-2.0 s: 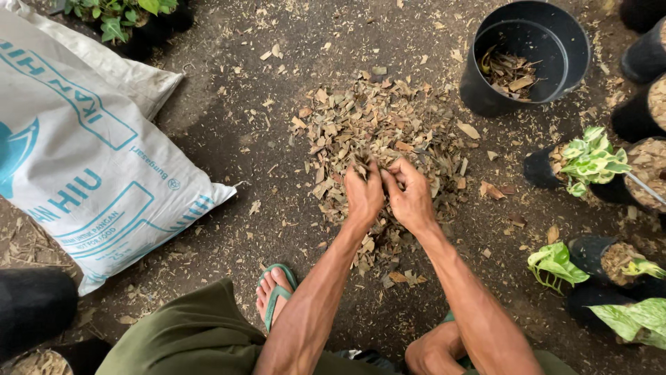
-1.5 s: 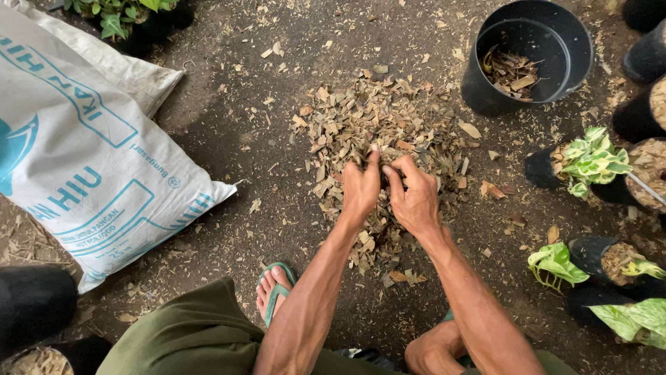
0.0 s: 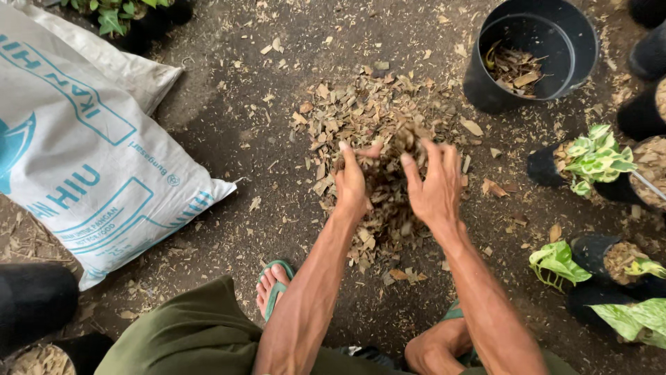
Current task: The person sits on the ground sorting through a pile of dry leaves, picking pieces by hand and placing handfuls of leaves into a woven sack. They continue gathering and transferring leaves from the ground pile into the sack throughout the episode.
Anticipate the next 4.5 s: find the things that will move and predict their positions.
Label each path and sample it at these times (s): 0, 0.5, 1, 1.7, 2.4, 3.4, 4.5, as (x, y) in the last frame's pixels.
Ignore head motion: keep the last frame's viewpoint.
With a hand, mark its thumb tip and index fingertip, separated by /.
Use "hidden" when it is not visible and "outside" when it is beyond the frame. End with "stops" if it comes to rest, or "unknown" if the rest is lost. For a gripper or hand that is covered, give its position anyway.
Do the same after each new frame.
white woven sack with blue shark print: (87, 167) (87, 167) (87, 167) (87, 167) (103, 166) (247, 55) (260, 115)
left hand: (341, 141)/(380, 146) (374, 149)/(404, 141) (378, 156)/(376, 133) (293, 114)/(263, 91) (52, 146)/(58, 154) (157, 84)/(152, 88) (262, 134)/(257, 120)
right hand: (404, 155)/(423, 139) (391, 164)/(388, 151) (401, 158)/(404, 159) (425, 138)/(425, 144) (403, 145)/(407, 140) (272, 198)/(275, 161) (294, 232)/(307, 220)

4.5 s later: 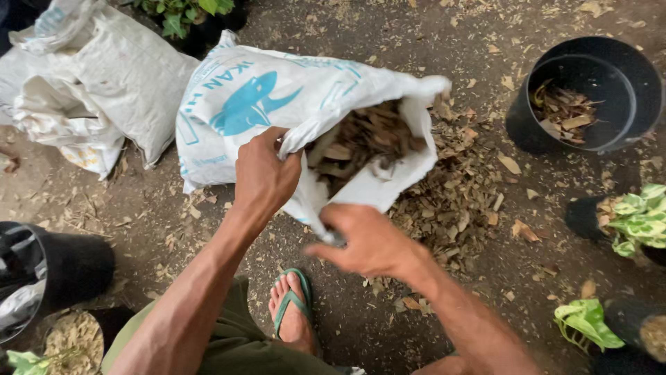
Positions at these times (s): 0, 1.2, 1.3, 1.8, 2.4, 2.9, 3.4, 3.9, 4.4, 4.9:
white woven sack with blue shark print: (297, 130) (292, 123) (291, 120) (292, 118) (299, 118) stops
left hand: (296, 148)/(293, 134) (303, 151)/(319, 133) (298, 151)/(311, 126) (305, 162)/(321, 132) (339, 179)/(356, 152) (371, 176)/(381, 144) (364, 183)/(378, 142) (353, 186)/(375, 134) (355, 187)/(375, 134) (357, 175)/(376, 124)
right hand: (314, 246)/(327, 236) (396, 153)/(395, 142) (347, 156)/(338, 151) (324, 156)/(319, 141) (319, 150)/(315, 140) (319, 162)/(315, 153) (322, 167)/(317, 158) (326, 166)/(320, 157) (327, 166)/(320, 158) (333, 162)/(326, 154)

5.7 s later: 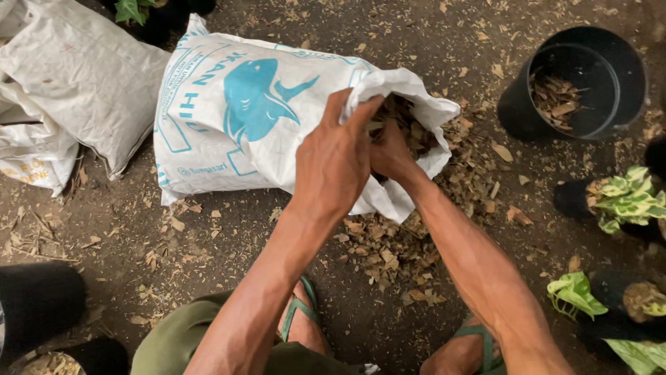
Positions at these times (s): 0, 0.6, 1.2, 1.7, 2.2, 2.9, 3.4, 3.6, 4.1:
handful of dry leaves: (383, 125) (510, 139) hidden hidden hidden hidden hidden hidden hidden
left hand: (360, 130)/(377, 99) (339, 134)/(361, 96) (344, 159)/(372, 106) (380, 181)/(401, 127) (382, 185)/(402, 139) (372, 193)/(396, 144) (361, 193)/(383, 150) stops
right hand: (366, 125)/(356, 118) (494, 135)/(502, 126) (436, 140)/(435, 132) (305, 132)/(299, 124) (294, 119)/(289, 109) (286, 115)/(281, 105) (281, 111)/(277, 100) stops

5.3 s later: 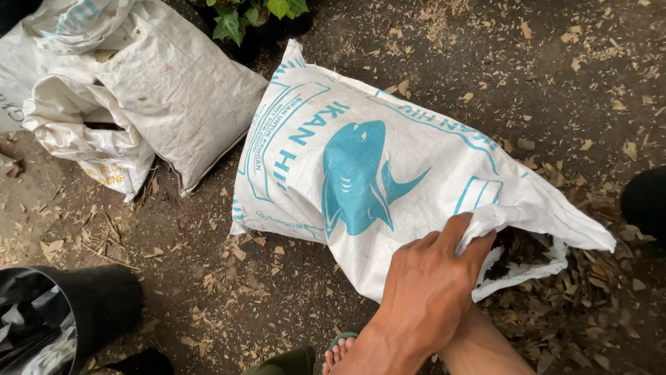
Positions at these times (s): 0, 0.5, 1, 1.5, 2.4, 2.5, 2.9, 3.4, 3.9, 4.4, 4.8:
white woven sack with blue shark print: (390, 182) (383, 170) (381, 171) (383, 177) (376, 176) (372, 175) (387, 172) (386, 178) (379, 175) (396, 181) (374, 156)
handful of dry leaves: hidden hidden hidden (510, 217) (540, 250) (536, 250) hidden hidden hidden hidden hidden
handful of dry leaves: hidden hidden hidden hidden hidden hidden hidden (464, 182) (545, 219) hidden hidden
left hand: (459, 274)/(486, 235) (462, 256)/(502, 214) (464, 223)/(497, 198) (466, 234)/(504, 190) (429, 224)/(477, 175) (413, 214)/(453, 160) (346, 148)/(376, 83) (438, 252)/(499, 203) (431, 261)/(450, 239) (412, 186)/(390, 184) (375, 161)/(366, 129)
right hand: (361, 148)/(359, 133) (398, 184)/(395, 169) (414, 200)/(412, 186) (503, 221)/(514, 193) (516, 274)/(566, 224) (525, 268)/(591, 216) (582, 244)/(591, 236) (430, 219)/(440, 174) (545, 229)/(552, 215) (520, 266)/(581, 209) (518, 183)/(518, 177)

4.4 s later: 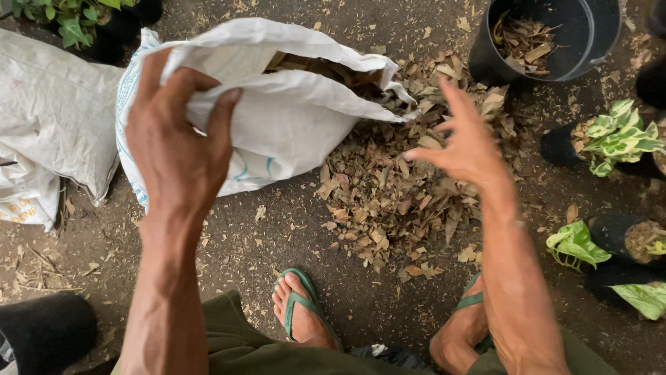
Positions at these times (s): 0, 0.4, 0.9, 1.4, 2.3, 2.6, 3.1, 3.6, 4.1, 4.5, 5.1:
white woven sack with blue shark print: (250, 109) (243, 102) (251, 110) (241, 105) (112, 170) (96, 176) (103, 148) (106, 166) stops
left hand: (234, 95)/(211, 98) (191, 84)/(158, 52) (328, 179)/(247, 73) (211, 74)/(215, 76) outside outside (33, 118)/outside (322, 136)/(298, 123) (378, 181)/(357, 158) (478, 182)/(459, 130) (397, 177)/(391, 170)
right hand: (410, 157)/(443, 90) (380, 85)/(381, 81) (328, 95)/(328, 92) (369, 111)/(387, 94) (243, 242)/(264, 149) (213, 216)/(225, 157) (332, 183)/(325, 157) (498, 241)/(502, 242) (478, 291)/(470, 296) (474, 178)/(494, 148) (539, 80)/(532, 81)

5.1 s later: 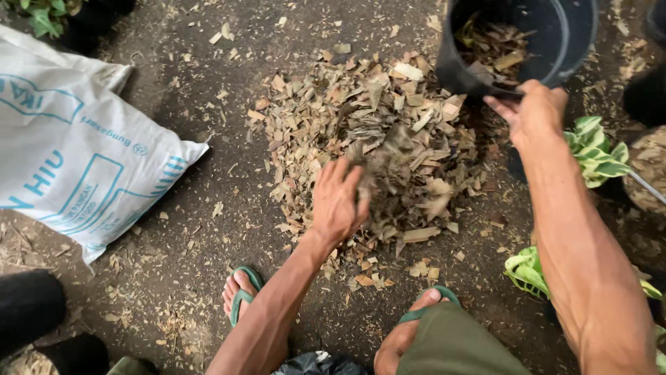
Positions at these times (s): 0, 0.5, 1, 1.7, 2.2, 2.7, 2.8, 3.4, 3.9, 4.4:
large dark brown dry leaf piece: hidden hidden hidden (342, 156) (336, 158) (338, 164) (357, 156) (514, 19) (501, 31) (501, 31)
handful of dry leaves: hidden hidden (447, 113) (414, 101) hidden hidden hidden hidden hidden hidden
left hand: (363, 181)/(359, 173) (329, 163)/(330, 171) (349, 173)/(331, 153) (342, 184)/(330, 164) (340, 188)/(330, 167) (327, 170)/(325, 160) (340, 166)/(333, 151) (319, 181)/(317, 183) (347, 178)/(325, 150) (363, 191)/(331, 166)
right hand: (527, 86)/(520, 86) (429, 142)/(457, 111) (440, 118)/(438, 110) (429, 88)/(424, 91) (400, 161)/(386, 133) (379, 165)/(383, 139) (369, 164)/(367, 152) (398, 141)/(401, 147) (388, 158)/(388, 152) (374, 146)/(386, 105)

